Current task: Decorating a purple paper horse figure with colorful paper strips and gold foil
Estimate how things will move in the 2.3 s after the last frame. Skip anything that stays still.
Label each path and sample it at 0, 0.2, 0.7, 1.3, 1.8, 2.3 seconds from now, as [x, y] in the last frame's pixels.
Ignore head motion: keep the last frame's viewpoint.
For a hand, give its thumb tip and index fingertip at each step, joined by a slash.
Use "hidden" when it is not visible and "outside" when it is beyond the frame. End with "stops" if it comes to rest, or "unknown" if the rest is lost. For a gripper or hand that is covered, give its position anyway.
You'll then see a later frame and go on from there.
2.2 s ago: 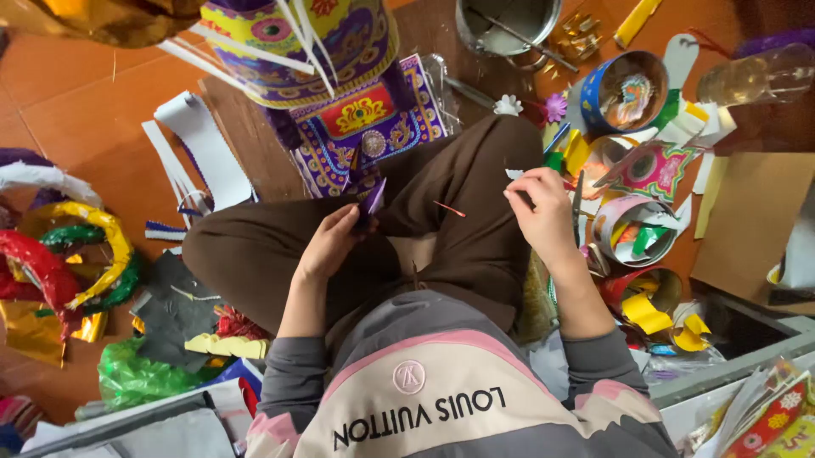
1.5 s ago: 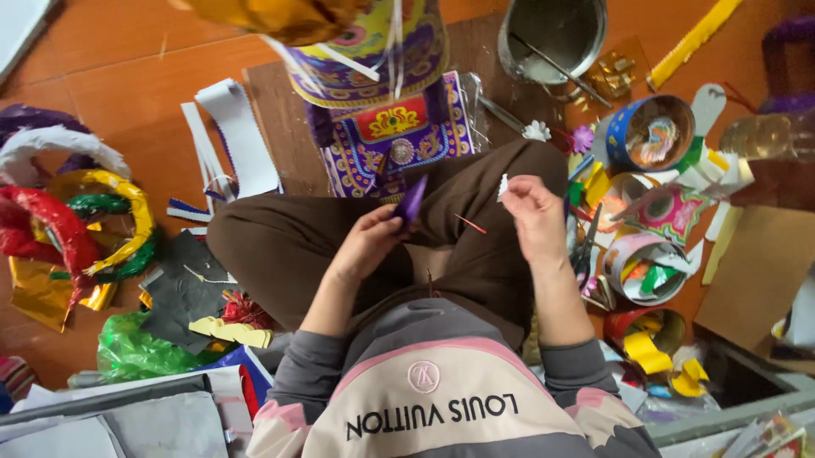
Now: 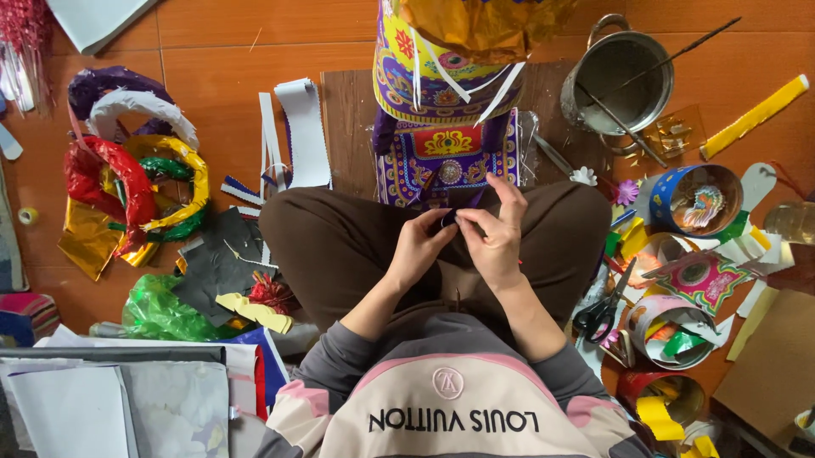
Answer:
small serrated gold foil piece with white back: [456, 215] hidden hidden hidden [451, 232] [450, 235]
left hand: [454, 226]/[455, 211] [455, 228]/[455, 211] [456, 235]/[459, 224] [453, 228]/[454, 224] [446, 233]/[447, 232] [444, 243]/[448, 234]
right hand: [458, 215]/[460, 212] [463, 215]/[480, 194] [459, 235]/[470, 179] [457, 225]/[474, 180] [460, 224]/[478, 187] [463, 223]/[479, 190]

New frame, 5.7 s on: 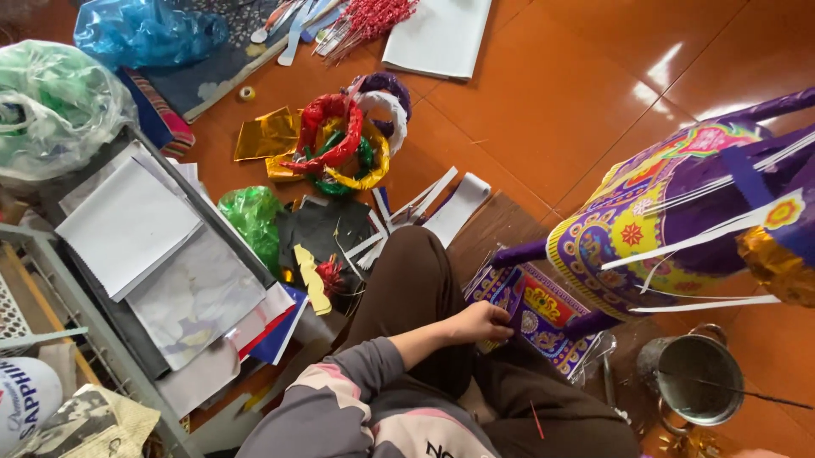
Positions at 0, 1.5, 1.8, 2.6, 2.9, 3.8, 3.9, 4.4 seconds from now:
short dark glue stick: hidden [588, 355] [594, 352] [580, 358] [585, 360] [571, 359] [575, 360] [579, 370]
left hand: [512, 334]/[512, 330] [534, 297]/[537, 306] [535, 299]/[536, 310] [519, 302]/[518, 312] [525, 303]/[526, 315] [530, 294]/[537, 296] [524, 291]/[530, 294] [533, 303]/[540, 309]
right hand: [700, 430]/[687, 417] [591, 388]/[586, 372] [605, 387]/[600, 375] [582, 386]/[579, 375] [582, 384]/[582, 373] [565, 381]/[567, 372] [571, 382]/[572, 373] [576, 395]/[572, 386]

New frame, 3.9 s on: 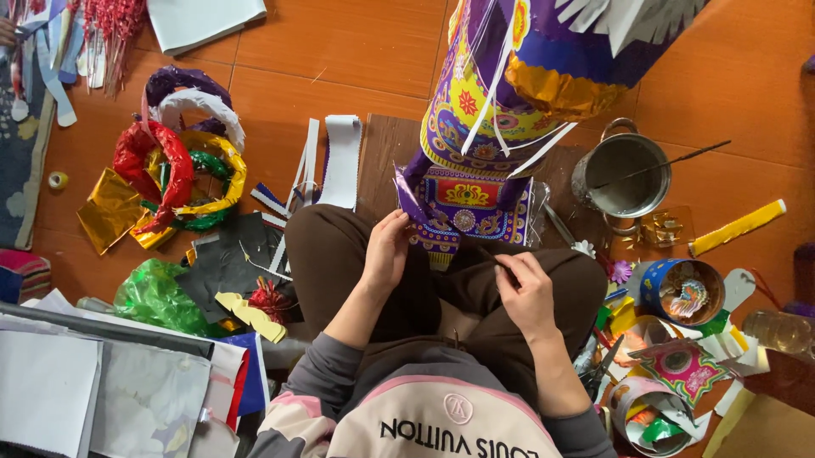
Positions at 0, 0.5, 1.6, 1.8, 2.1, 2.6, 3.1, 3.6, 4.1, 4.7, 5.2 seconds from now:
purple paper horse ear: [407, 198] [425, 205] [370, 141] [354, 122] hidden hidden hidden hidden hidden hidden hidden
purple paper horse ear: hidden hidden [545, 185] [769, 80] hidden hidden hidden hidden hidden hidden hidden
left hand: [412, 215]/[420, 213] [426, 221]/[435, 221] [439, 220]/[450, 183] [383, 161]/[374, 113] unknown
right hand: [499, 267]/[495, 259] [509, 274]/[503, 268] [520, 213]/[530, 202] [675, 142]/[691, 141] outside outside outside outside outside outside unknown

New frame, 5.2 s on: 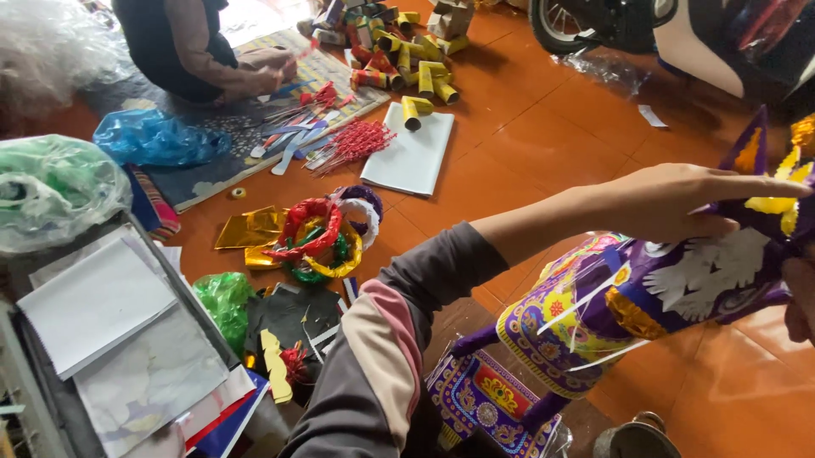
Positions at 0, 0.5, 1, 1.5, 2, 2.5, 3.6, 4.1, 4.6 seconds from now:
left hand: [729, 231]/[803, 191] [763, 253]/[793, 168] [728, 201]/[797, 158] [714, 200]/[794, 156] outside [743, 196]/[810, 177] [323, 355]/[338, 342] [281, 403]/[302, 389] [462, 457]/[482, 447]

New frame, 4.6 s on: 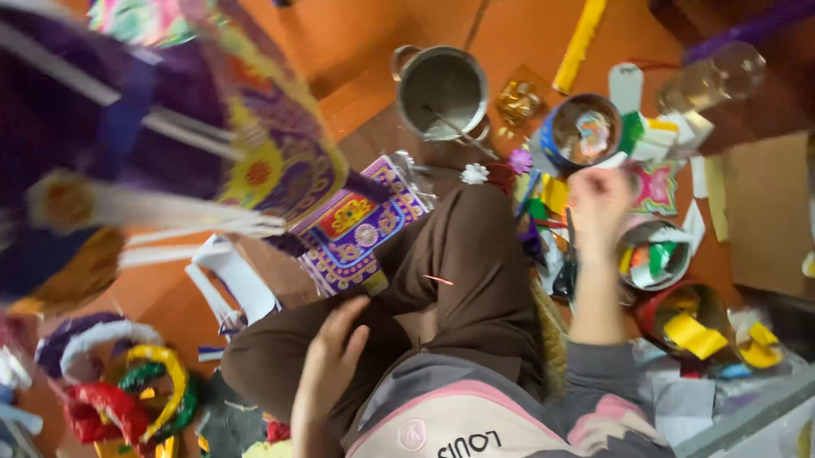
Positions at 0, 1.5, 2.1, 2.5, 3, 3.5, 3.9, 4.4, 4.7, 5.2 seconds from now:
small white paper flower: [474, 174] [495, 188] [482, 219] [505, 192] stops
orange scalloped paper flower: hidden hidden hidden hidden hidden hidden hidden [574, 209] [550, 221] [549, 238]
left hand: [363, 334]/[363, 302] [431, 279]/[430, 257] [504, 223]/[516, 203] [506, 274]/[515, 252] [496, 276]/[507, 256] [498, 275]/[509, 255] [496, 276]/[508, 255] [495, 278]/[507, 259] [506, 265]/[511, 238] [505, 283]/[504, 267]
right hand: [578, 180]/[585, 175] [508, 184]/[503, 180] [499, 219]/[500, 214] [539, 201]/[537, 196] [574, 227]/[568, 225] [565, 228]/[573, 226] [564, 224]/[568, 226] [578, 220]/[572, 223] [557, 221]/[559, 224] [560, 222]/[563, 238]

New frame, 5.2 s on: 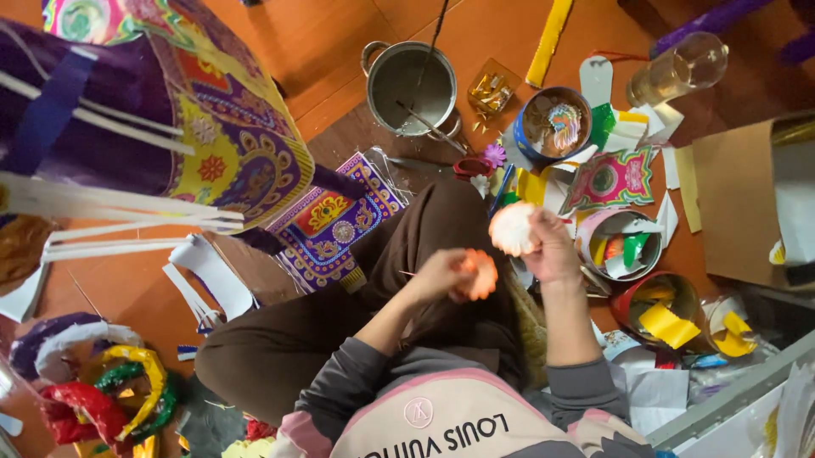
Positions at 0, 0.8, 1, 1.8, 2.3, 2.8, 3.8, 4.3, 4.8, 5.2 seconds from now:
short dark glue stick: [433, 130] [418, 123] [418, 117] [398, 211] [350, 276] [352, 265] [378, 169] stops
small white paper flower: [480, 184] hidden hidden [469, 209] hidden hidden [377, 207] [355, 257] [339, 277] [340, 275]
orange scalloped paper flower: [514, 229] [341, 270] [333, 276] [314, 257] [315, 250] [312, 257] [312, 303] [300, 321] [288, 340] [275, 350]
orange scalloped paper flower: [476, 275] [463, 288] [463, 288] [463, 288] [463, 288] [463, 288] [463, 288] hidden hidden hidden
left hand: [478, 275]/[477, 260] [337, 272]/[340, 264] [326, 282]/[329, 269] [301, 260]/[304, 250] [301, 258]/[306, 248] [293, 262]/[301, 249] [299, 301]/[315, 293] [281, 337]/[292, 327] [266, 330]/[281, 327] [253, 335]/[274, 328]
right hand: [524, 213]/[528, 229] [424, 135]/[427, 135] [433, 141]/[420, 125] [413, 234]/[400, 219] [392, 290]/[368, 283] [402, 271]/[370, 269] [333, 235]/[321, 210] [282, 309]/[276, 264] [292, 317]/[272, 295] [299, 314]/[274, 296]

